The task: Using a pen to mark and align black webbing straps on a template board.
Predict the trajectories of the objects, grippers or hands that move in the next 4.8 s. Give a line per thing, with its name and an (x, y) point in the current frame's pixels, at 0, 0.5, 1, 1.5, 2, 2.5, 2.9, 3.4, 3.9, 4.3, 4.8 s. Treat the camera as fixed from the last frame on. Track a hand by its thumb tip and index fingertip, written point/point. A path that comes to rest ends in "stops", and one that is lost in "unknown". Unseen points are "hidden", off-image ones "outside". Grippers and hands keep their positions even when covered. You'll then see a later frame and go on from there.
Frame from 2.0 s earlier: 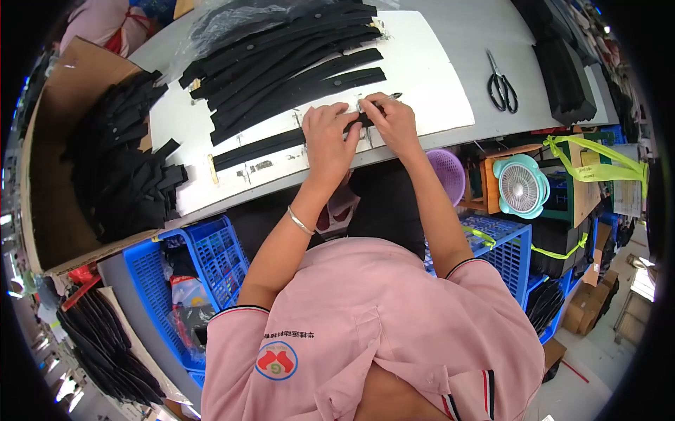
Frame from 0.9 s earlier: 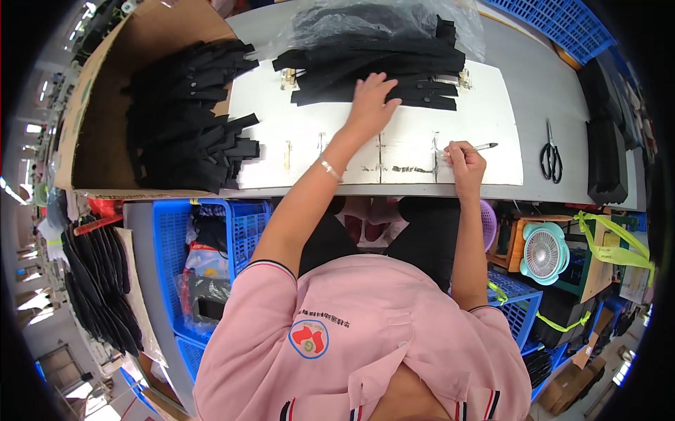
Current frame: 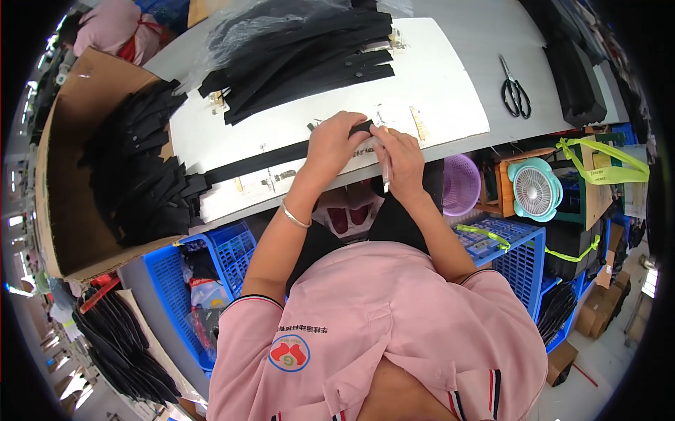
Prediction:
pen: (386, 168) (412, 173) (418, 169) (313, 134) (296, 143) (292, 152) (315, 146) (352, 128) (350, 134) (362, 136) (412, 117)
black strap: (287, 155) (327, 153) stops
left hand: (364, 135)/(361, 122) (301, 175)/(291, 155) (291, 189)/(275, 167) (294, 184)/(267, 164) unknown
right hand: (377, 144)/(379, 128) (407, 148)/(411, 131) (418, 140)/(415, 126) (284, 143)/(283, 143) (277, 152)/(280, 149) (274, 163)/(279, 165) (291, 152)/(295, 156) (332, 130)/(335, 132) (330, 139)/(334, 142) (340, 142)/(340, 147) (390, 116)/(389, 121)

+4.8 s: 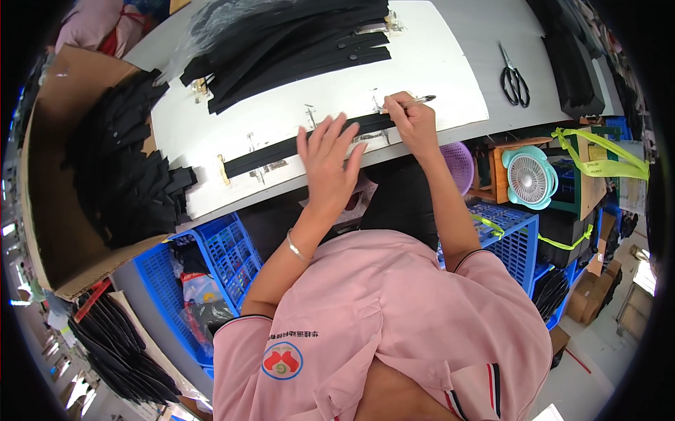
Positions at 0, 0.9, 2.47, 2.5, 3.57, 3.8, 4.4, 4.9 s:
pen: (409, 103) (398, 109) (414, 111) (416, 115) (398, 162) (401, 159) (410, 157) (302, 124)
black strap: (315, 139) (312, 140) (298, 77) stops
black strap: hidden hidden (260, 169) (269, 164) (317, 165) (312, 136) stops
left hand: (358, 147)/(352, 124) (369, 128)/(369, 118) (323, 130)/(320, 114) (341, 131)/(339, 112) (312, 168)/(314, 155) (284, 153)/(282, 135) (284, 178)/(261, 157) (288, 176)/(259, 154)
right hand: (386, 101)/(384, 107) (379, 111)/(383, 117) (401, 96)/(396, 88) (400, 97)/(395, 85) (388, 140)/(389, 119) (393, 133)/(404, 112) (399, 128)/(405, 110) (273, 138)/(270, 136)

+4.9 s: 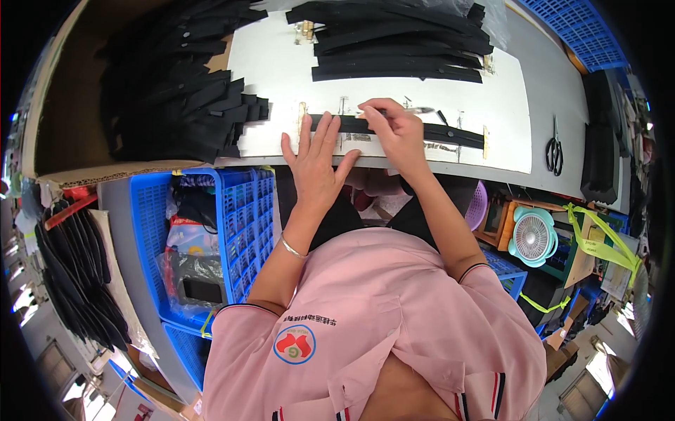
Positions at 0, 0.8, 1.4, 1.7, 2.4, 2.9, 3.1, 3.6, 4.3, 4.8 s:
pen: (399, 112) (367, 117) (435, 120) (432, 121) (425, 127) (480, 133) (483, 134) (471, 132) (477, 136) (494, 139)
black strap: (399, 128) (399, 129) (395, 129) (395, 129) (396, 129) (393, 129) (394, 129) (390, 128) (388, 127) (399, 79)
left hand: (356, 153)/(338, 120) (356, 152)/(333, 120) (354, 153)/(332, 121) (366, 153)/(342, 118) (399, 165)/(394, 133) (396, 164)/(392, 133) (396, 163)/(393, 133) (444, 141)/(445, 135) (440, 148)/(445, 130) (431, 108)/(429, 84)
right hand: (367, 111)/(361, 108) (345, 123)/(349, 127) (411, 114)/(405, 115) (413, 117)/(410, 116) (406, 124)/(405, 126) (459, 124)/(450, 125) (467, 124)/(460, 126) (457, 124)/(454, 126) (460, 133)/(455, 138) (475, 127)/(468, 128)

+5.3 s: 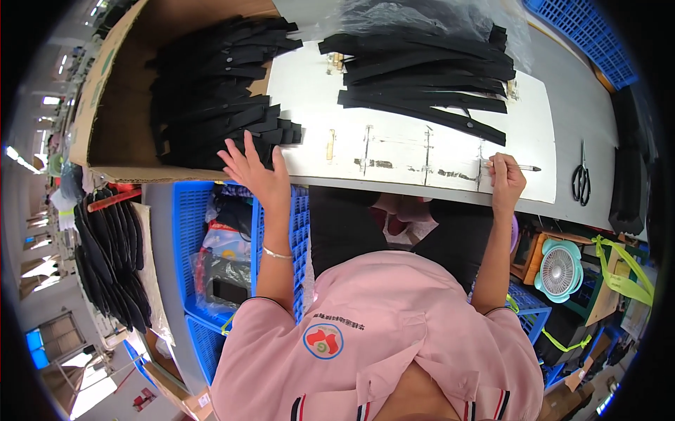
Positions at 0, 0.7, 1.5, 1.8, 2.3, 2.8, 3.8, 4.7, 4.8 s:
pen: (513, 167) (509, 165) (509, 164) (509, 163) (509, 164) (457, 200) (487, 193) (393, 139) (398, 138)
black strap: hidden hidden hidden hidden hidden (380, 155) (414, 152) (420, 153) (420, 154)
bunch of black straps: (230, 128) (236, 111) (247, 106) (250, 108) stops
left hand: (274, 154)/(252, 131) (244, 93)/(230, 94) (276, 107)/(255, 97) (293, 125)/(268, 97) (305, 130)/(306, 123) (441, 161)/(445, 152) (371, 174)/(354, 144) stops
right hand: (497, 156)/(491, 156) (493, 155)/(487, 156) (492, 155)/(486, 156) (490, 155)/(486, 156) (490, 155)/(486, 155) (453, 176)/(456, 159) (478, 169)/(475, 155) (374, 136)/(376, 136) (375, 137)/(377, 139)

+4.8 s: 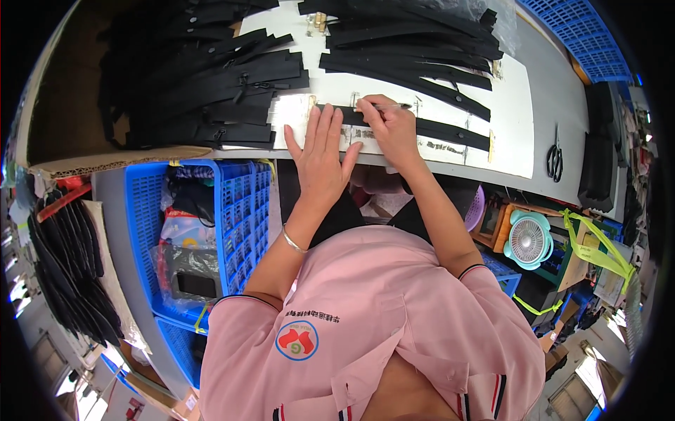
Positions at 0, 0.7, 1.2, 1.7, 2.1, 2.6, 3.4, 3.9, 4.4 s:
pen: (384, 107) (442, 119) (440, 119) (436, 123) (434, 125) (488, 134) (478, 136) (492, 143) (497, 142)
black strap: (408, 125) (404, 126) (405, 125) (403, 125) (402, 125) (403, 123) (400, 126) (399, 124) (413, 88)
left hand: (357, 145)/(337, 113) (353, 145)/(334, 114) (405, 157)/(399, 120) (405, 155)/(402, 127) (405, 156)/(401, 128) (417, 151)/(415, 126) (452, 139)/(453, 133) (437, 133)/(450, 113) (407, 91)/(415, 70)
right hand: (359, 105)/(359, 108) (417, 109)/(410, 111) (423, 113)/(420, 115) (418, 117)/(417, 121) (419, 124)/(419, 130) (473, 124)/(465, 126) (466, 129)/(461, 133) (478, 133)/(468, 139) (481, 131)/(473, 132)

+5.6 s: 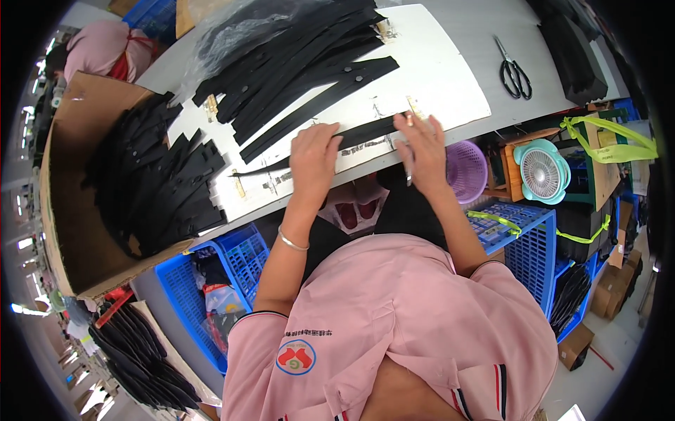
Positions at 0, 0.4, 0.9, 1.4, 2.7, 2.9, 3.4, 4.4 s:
pen: (408, 163) (425, 156) (390, 150) (297, 146) (353, 121) (353, 124) (350, 128) (414, 109)
left hand: (338, 141)/(337, 128) (298, 184)/(281, 165) (293, 187)/(271, 168) (296, 185)/(266, 166) (294, 187)/(265, 169) (298, 184)/(266, 165) unknown
right hand: (397, 143)/(398, 123) (411, 133)/(409, 119) (351, 138)/(344, 125) (278, 158)/(283, 157) (327, 130)/(330, 130) (332, 129)/(335, 127) (328, 129)/(332, 129) (392, 108)/(391, 112)

